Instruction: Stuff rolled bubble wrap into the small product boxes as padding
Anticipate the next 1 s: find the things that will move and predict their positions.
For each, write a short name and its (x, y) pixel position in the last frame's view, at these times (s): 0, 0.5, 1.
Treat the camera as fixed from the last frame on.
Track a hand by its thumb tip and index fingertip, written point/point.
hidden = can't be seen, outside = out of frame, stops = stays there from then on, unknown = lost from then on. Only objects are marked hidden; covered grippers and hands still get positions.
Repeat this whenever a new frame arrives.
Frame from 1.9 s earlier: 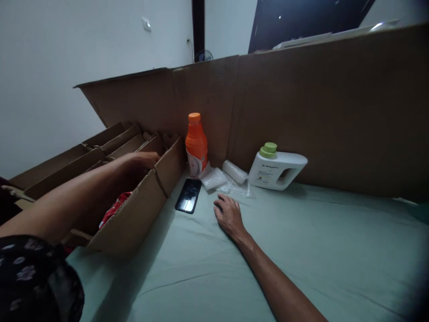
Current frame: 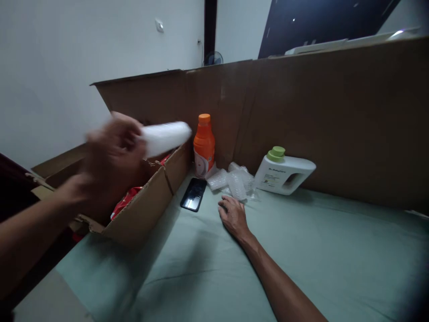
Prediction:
bubble wrap strip: (164, 137) (250, 179) (250, 179)
left hand: (142, 136)/(140, 130) (155, 136)/(157, 135) (153, 157)/(152, 155)

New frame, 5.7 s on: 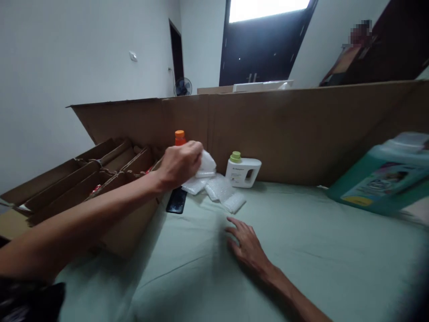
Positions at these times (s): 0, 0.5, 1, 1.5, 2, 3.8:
small cardboard box with red snack bag: (127, 224) (127, 224) (127, 224) (127, 224) (110, 217) (246, 237)
bubble wrap strip: (205, 165) (219, 179) (221, 192) stops
left hand: (198, 155)/(199, 154) (217, 186)/(221, 173) (226, 204)/(227, 190) (176, 261)/(176, 237) (102, 244)/(106, 242) (199, 251)/(193, 240)
right hand: (229, 236)/(223, 231) (241, 257)/(233, 251) (241, 256)/(233, 251) (233, 214)/(230, 208) (226, 238)/(223, 233) (232, 179)/(225, 175)

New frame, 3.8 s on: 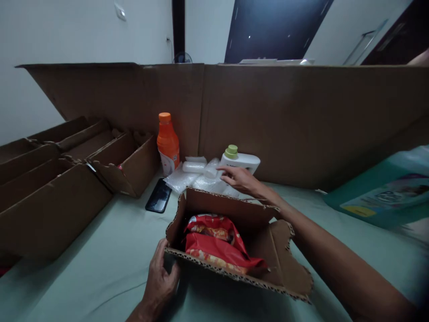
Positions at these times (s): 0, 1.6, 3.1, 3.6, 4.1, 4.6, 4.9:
small cardboard box with red snack bag: (231, 246) (210, 243) (233, 230) stops
bubble wrap strip: (209, 183) outside outside (218, 315) (227, 310) (218, 307) (227, 308)
left hand: (176, 258)/(172, 243) (180, 264)/(175, 249) outside/(182, 275) (168, 281)/(175, 243) (202, 319)/(206, 309) (138, 289)/(139, 260) (180, 250)/(175, 215)
right hand: (224, 177)/(217, 171) outside/(372, 296) outside outside outside outside (276, 285)/(278, 257)

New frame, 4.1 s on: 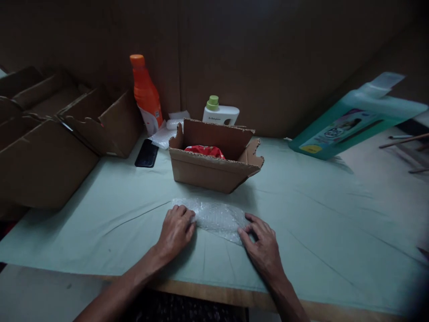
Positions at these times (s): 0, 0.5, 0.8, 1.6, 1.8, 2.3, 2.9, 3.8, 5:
bubble wrap strip: (211, 219) (204, 217) (210, 216) (210, 218) (210, 216) (211, 217) (206, 229) (207, 261) (199, 225)
left hand: (194, 224)/(196, 220) (143, 214)/(141, 199) (173, 185)/(166, 162) (176, 221)/(186, 213) (173, 212)/(180, 201) (169, 195)/(164, 175) (159, 202)/(158, 184) (190, 200)/(204, 187) (177, 255)/(190, 229)
right hand: (241, 227)/(245, 234) (260, 224)/(263, 223) (245, 196)/(249, 181) (210, 228)/(202, 218) (250, 217)/(247, 211) (247, 196)/(247, 185) (259, 257)/(259, 237) outside (202, 255)/(193, 249)

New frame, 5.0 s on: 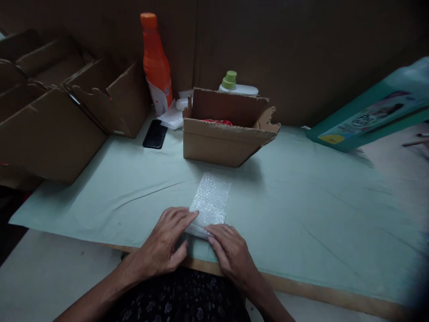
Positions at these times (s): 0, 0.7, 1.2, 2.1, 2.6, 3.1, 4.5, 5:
small cardboard box with red snack bag: (225, 130) (225, 130) (225, 130) (225, 130) (229, 130) (227, 133) (308, 182) hidden
bubble wrap strip: (208, 207) (208, 215) (207, 209) (298, 88) (246, 129) (254, 128) (342, 196) hidden
left hand: (186, 233)/(200, 210) (189, 223)/(199, 203) (191, 216)/(184, 191) (200, 137)/(209, 110) (203, 131)/(214, 121) (193, 155)/(182, 130) (218, 196)/(209, 169) (209, 208)/(209, 194)
right hand: (211, 235)/(201, 229) (218, 229)/(211, 218) (214, 218)/(207, 208) (309, 95)/(320, 83) (250, 125)/(251, 126) (259, 152)/(262, 142) (308, 216)/(369, 198) unknown

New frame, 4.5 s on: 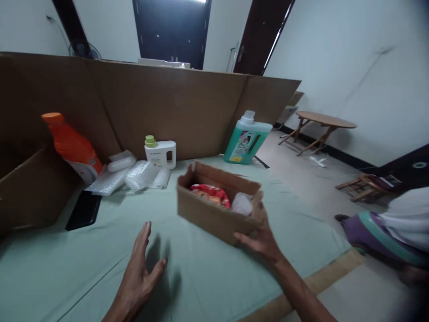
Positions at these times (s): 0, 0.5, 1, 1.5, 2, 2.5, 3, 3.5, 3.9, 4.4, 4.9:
small cardboard box with red snack bag: (219, 204) hidden hidden hidden hidden (224, 168) stops
small cardboard box with red packets and white pouch: (34, 192) (34, 192) (34, 192) (9, 181) outside outside (164, 198) (162, 194) (159, 194) (149, 197) (147, 187)
bubble wrap strip: (160, 178) (160, 178) (160, 178) (160, 178) (160, 178) (160, 178) (163, 170) (166, 161) (169, 153) (212, 229) (205, 237)
left hand: (160, 252)/(146, 224) (156, 270)/(157, 250) (55, 257)/(50, 237) outside/(2, 187) outside outside (129, 240)/(111, 211) (126, 238)/(127, 226) (123, 239)/(123, 224) (112, 242)/(102, 219) (124, 219)/(119, 202)

